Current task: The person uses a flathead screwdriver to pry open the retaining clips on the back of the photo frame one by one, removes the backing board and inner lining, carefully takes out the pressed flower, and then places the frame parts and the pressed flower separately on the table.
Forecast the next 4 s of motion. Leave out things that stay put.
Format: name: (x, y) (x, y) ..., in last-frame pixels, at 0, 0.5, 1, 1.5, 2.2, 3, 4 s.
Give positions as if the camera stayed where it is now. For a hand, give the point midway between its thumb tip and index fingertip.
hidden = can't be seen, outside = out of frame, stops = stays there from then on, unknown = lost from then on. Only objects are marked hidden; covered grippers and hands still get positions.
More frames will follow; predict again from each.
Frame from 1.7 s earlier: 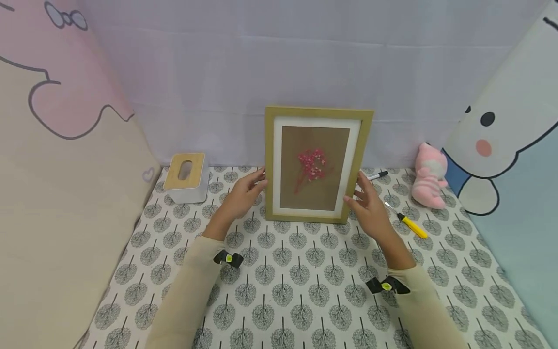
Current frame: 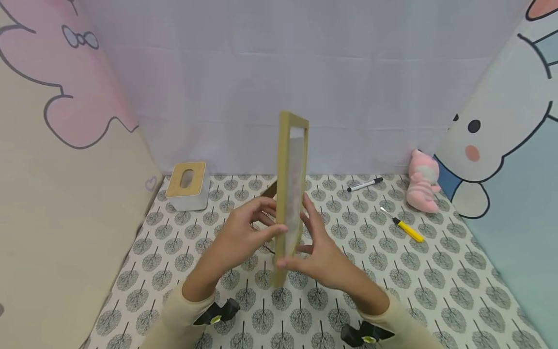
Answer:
wooden photo frame: (291, 194) (311, 188) (297, 214) (295, 225) (293, 231) stops
left hand: (285, 219) (284, 231) (257, 208) (252, 219) (254, 229) (256, 231) (252, 240)
right hand: (290, 223) (329, 213) (329, 224) (326, 231) (335, 232) (322, 256) unknown

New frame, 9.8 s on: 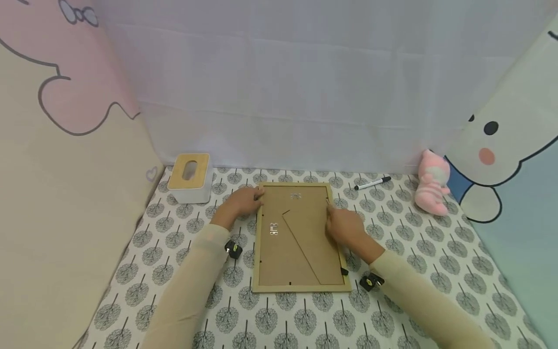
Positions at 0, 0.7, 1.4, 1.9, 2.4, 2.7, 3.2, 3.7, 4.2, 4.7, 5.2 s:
yellow-handled flathead screwdriver: (332, 211) (330, 211) (332, 211) (330, 210) (332, 210) (332, 212) (333, 211) (332, 213) (333, 211) (337, 212) (299, 228)
right hand: (327, 210) (326, 205) (328, 203) (327, 204) (328, 202) (326, 204) (328, 203) (325, 207) (327, 203) (325, 203) (286, 216)

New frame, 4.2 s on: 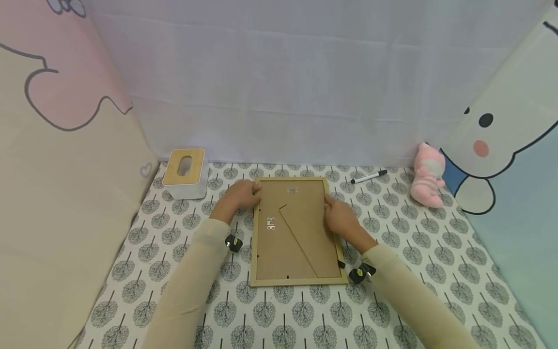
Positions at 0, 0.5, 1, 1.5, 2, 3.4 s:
yellow-handled flathead screwdriver: (330, 206) (334, 207) (296, 222) (284, 217) (283, 214) hidden
left hand: (259, 190) (260, 190) (259, 196) (257, 198) stops
right hand: (324, 197) (322, 198) (283, 211) (275, 212) (273, 210) unknown

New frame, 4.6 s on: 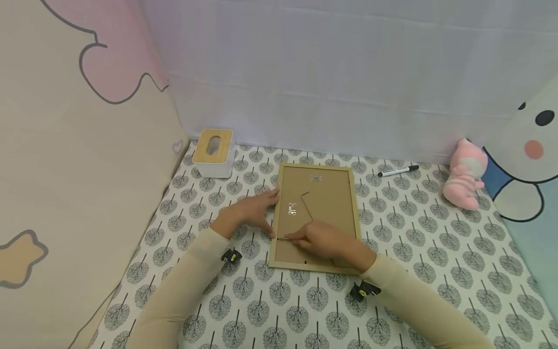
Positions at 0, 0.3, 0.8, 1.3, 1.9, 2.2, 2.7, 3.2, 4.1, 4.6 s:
yellow-handled flathead screwdriver: hidden (299, 241) (298, 240) (302, 235) (306, 229) (309, 226) (336, 250) (330, 257) (328, 260) (327, 263)

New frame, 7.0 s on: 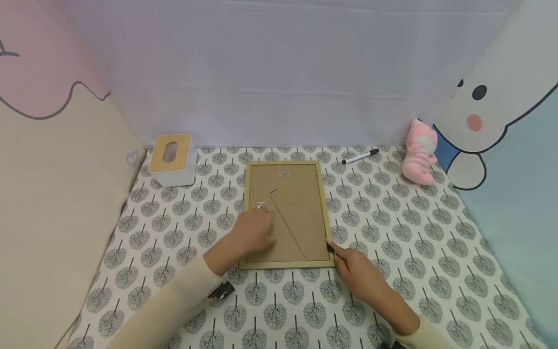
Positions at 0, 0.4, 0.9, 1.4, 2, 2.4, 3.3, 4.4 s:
left hand: (269, 234) (309, 238) stops

